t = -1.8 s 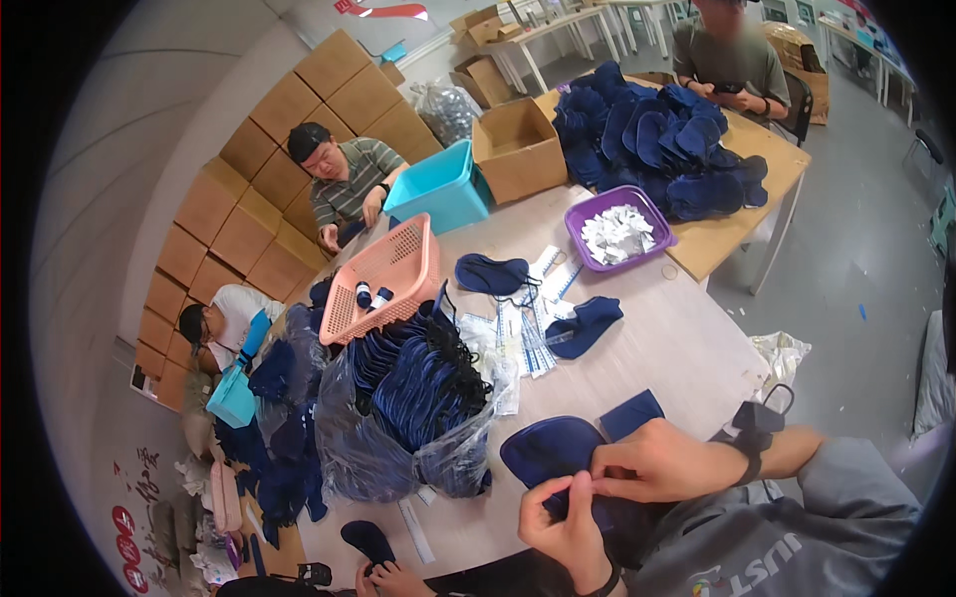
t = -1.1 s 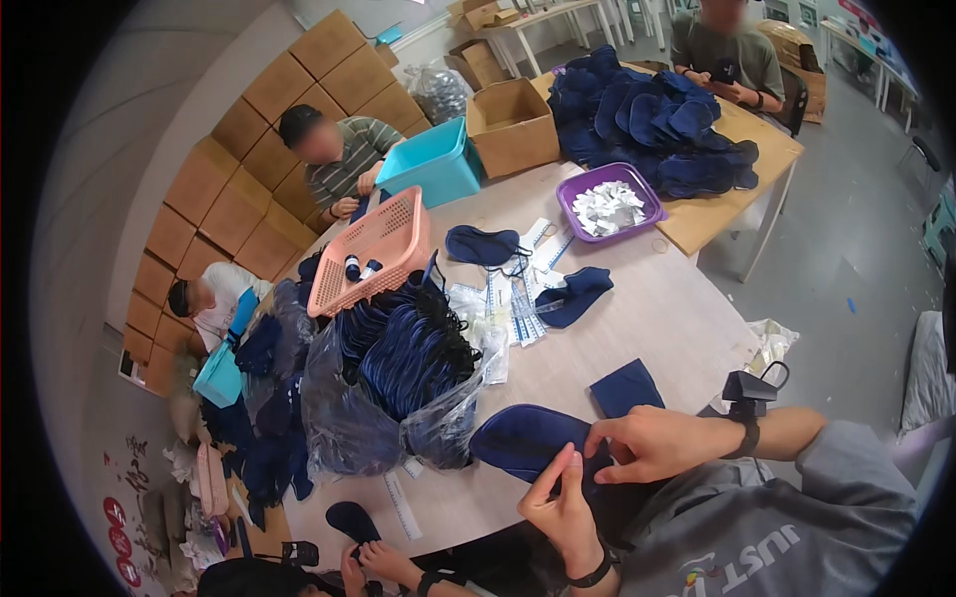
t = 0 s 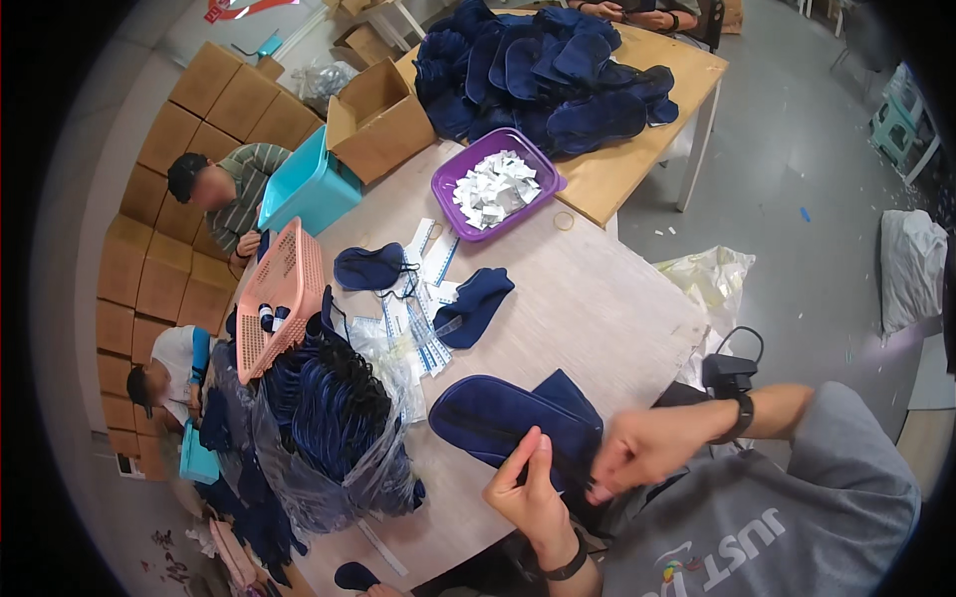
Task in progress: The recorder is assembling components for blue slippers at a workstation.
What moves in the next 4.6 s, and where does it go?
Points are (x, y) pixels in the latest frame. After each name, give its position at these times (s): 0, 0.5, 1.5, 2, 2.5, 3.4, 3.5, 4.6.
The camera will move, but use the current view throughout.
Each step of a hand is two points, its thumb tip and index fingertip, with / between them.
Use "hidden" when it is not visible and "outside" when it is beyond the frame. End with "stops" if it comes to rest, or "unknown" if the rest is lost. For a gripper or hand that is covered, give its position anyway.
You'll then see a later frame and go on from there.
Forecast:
navy blue eye mask: (515, 430) (537, 428) (523, 444) (558, 438) (563, 433) (567, 430) (566, 429) (543, 407)
navy blue fabric pouch: (568, 396) (579, 401) (600, 412) (548, 385) (548, 385) (546, 382) (545, 380) (565, 418)
left hand: (541, 437)/(527, 426) (578, 451)/(565, 455) (538, 463)/(524, 438) (537, 453)/(495, 434) (568, 435)/(536, 431) (552, 438)/(541, 425) (551, 438)/(541, 425) (543, 444)/(502, 420)
right hand: (597, 499)/(622, 497) (539, 483)/(586, 489) (633, 453)/(607, 440) (577, 420)/(549, 406) (580, 419)/(556, 403) (588, 415)/(560, 399) (593, 409)/(563, 393) (597, 453)/(570, 439)

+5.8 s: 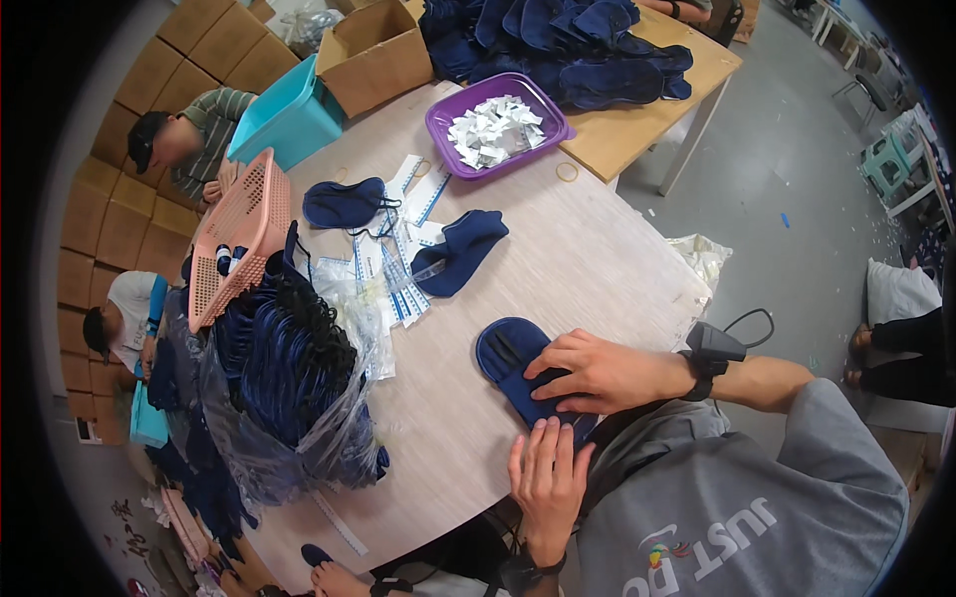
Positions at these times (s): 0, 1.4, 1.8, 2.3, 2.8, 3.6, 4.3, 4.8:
navy blue eye mask: (526, 370) (540, 380) (543, 380) (540, 375) (536, 378) (532, 365) (530, 358) (551, 428)
left hand: (584, 445)/(565, 429) (586, 454)/(576, 438) (588, 446)/(572, 431) (571, 426)/(552, 411) (565, 441)/(567, 422) (542, 395)/(532, 382) (550, 393)/(535, 373) (563, 457)/(544, 435)
right hand: (568, 417)/(543, 401) (614, 436)/(593, 426) (605, 443)/(593, 417) (579, 424)/(589, 394) (576, 416)/(582, 383) (561, 397)/(564, 375) (570, 388)/(562, 368) (580, 450)/(577, 426)

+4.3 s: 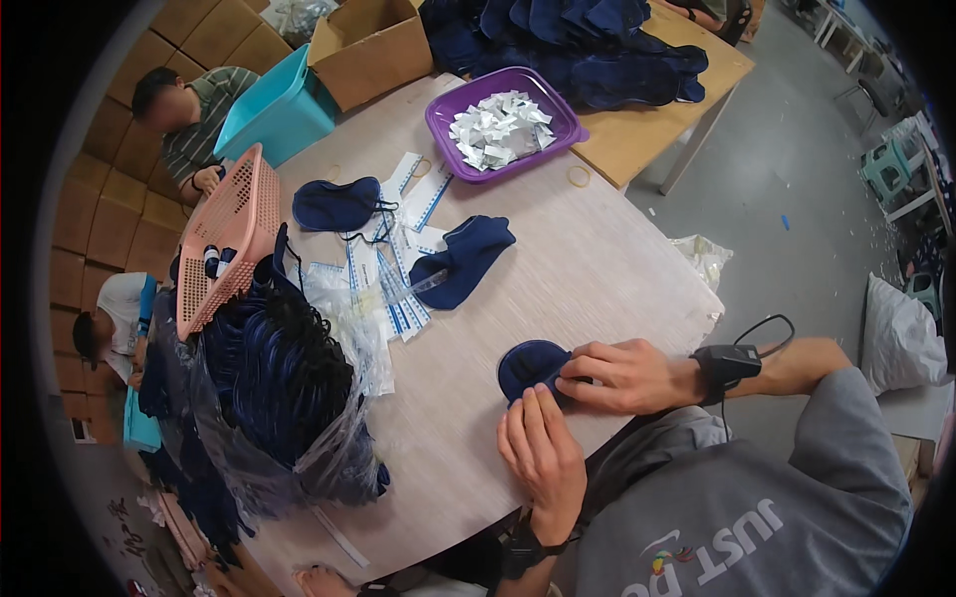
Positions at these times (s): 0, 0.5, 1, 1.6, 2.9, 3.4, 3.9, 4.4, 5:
navy blue eye mask: (536, 375) (556, 445) (556, 425) (577, 376) (543, 441) (535, 496) (541, 491) (547, 496) (538, 512)
left hand: (555, 409)/(540, 389) (567, 473)/(548, 452) (561, 456)/(552, 439) (574, 408)/(553, 389) (569, 508)/(551, 506) (565, 512)/(547, 511) (570, 510)/(552, 511) (571, 502)/(543, 495) (560, 516)/(544, 511)
right hand: (576, 405)/(569, 385) (585, 467)/(582, 443) (566, 440)/(559, 417) (584, 384)/(563, 364) (389, 393)/(364, 365) (341, 563)/(318, 552) (330, 586)/(318, 581) outside (323, 593)/(310, 585)

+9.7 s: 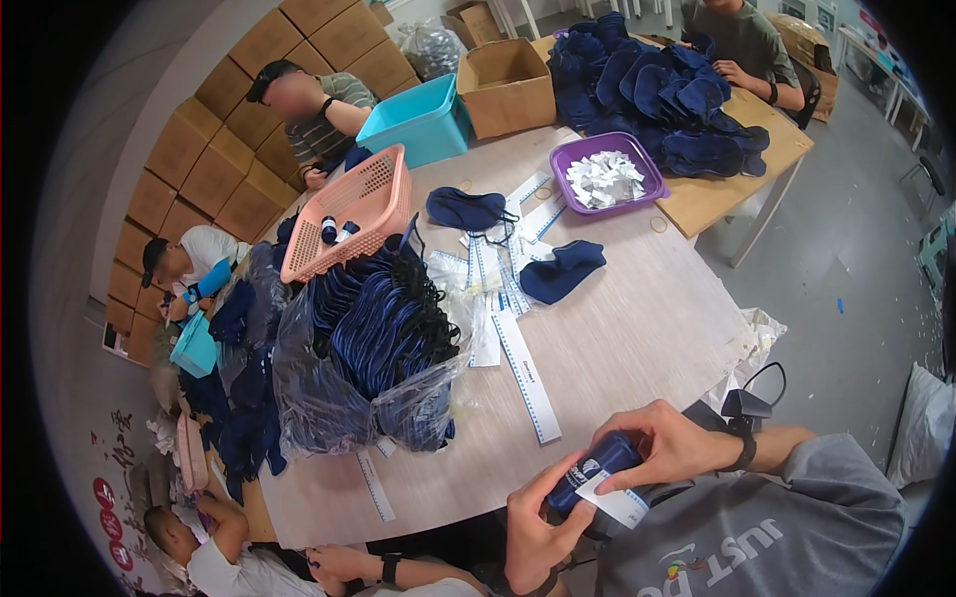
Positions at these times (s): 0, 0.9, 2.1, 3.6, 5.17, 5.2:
navy blue eye mask: (593, 475) (606, 473) (593, 457) (676, 408) (637, 443) (632, 445)
white paper band with blue markings: (612, 498) (624, 485) (557, 439) (657, 451) (636, 465) (632, 467)
left hand: (593, 496)/(579, 453) (609, 475)/(585, 455) (608, 466)/(568, 453) (662, 426)/(666, 402) (624, 446)/(641, 436) (622, 447)/(638, 437)
right hand: (603, 492)/(594, 452) (624, 430)/(644, 411) (606, 470)/(584, 462) (676, 429)/(676, 423) (648, 433)/(655, 413) (648, 436)/(655, 416)

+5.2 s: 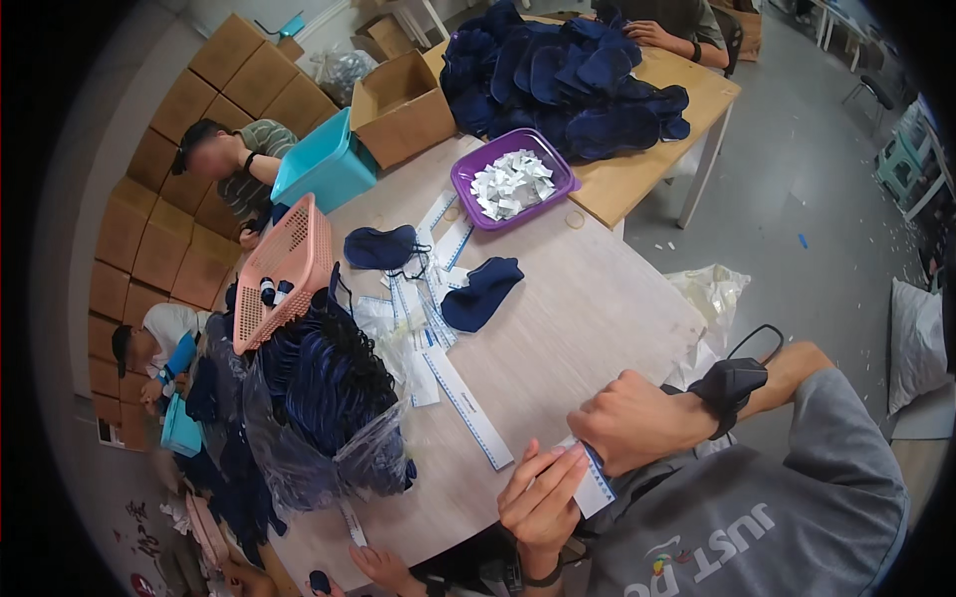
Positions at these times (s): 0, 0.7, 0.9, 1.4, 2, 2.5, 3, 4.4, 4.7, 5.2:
navy blue eye mask: (586, 458) (547, 463) (552, 469) (568, 473) (559, 469) (528, 449) (547, 471) (571, 516) (570, 510) (577, 460)
white paper band with blue markings: (589, 481) (549, 448) (575, 462) (571, 473) (553, 466) (524, 441) (550, 468) (579, 517) (574, 506) (582, 454)
left hand: (574, 463)/(587, 452) (572, 441)/(558, 437) (580, 450)/(565, 447) (577, 462)/(565, 455) (556, 464)/(548, 454) (529, 441)/(527, 436) (555, 472)/(532, 451) (592, 523)/(584, 513) (607, 513)/(593, 506) (617, 475)/(563, 452)
right hand: (604, 445)/(607, 425) (566, 449)/(546, 433) (574, 454)/(561, 444) (553, 459)/(544, 457) (530, 193)/(526, 184) (571, 447)/(548, 415) (564, 444)/(566, 428) (599, 513)/(603, 483) (607, 515)/(615, 488) (577, 490)/(578, 448)

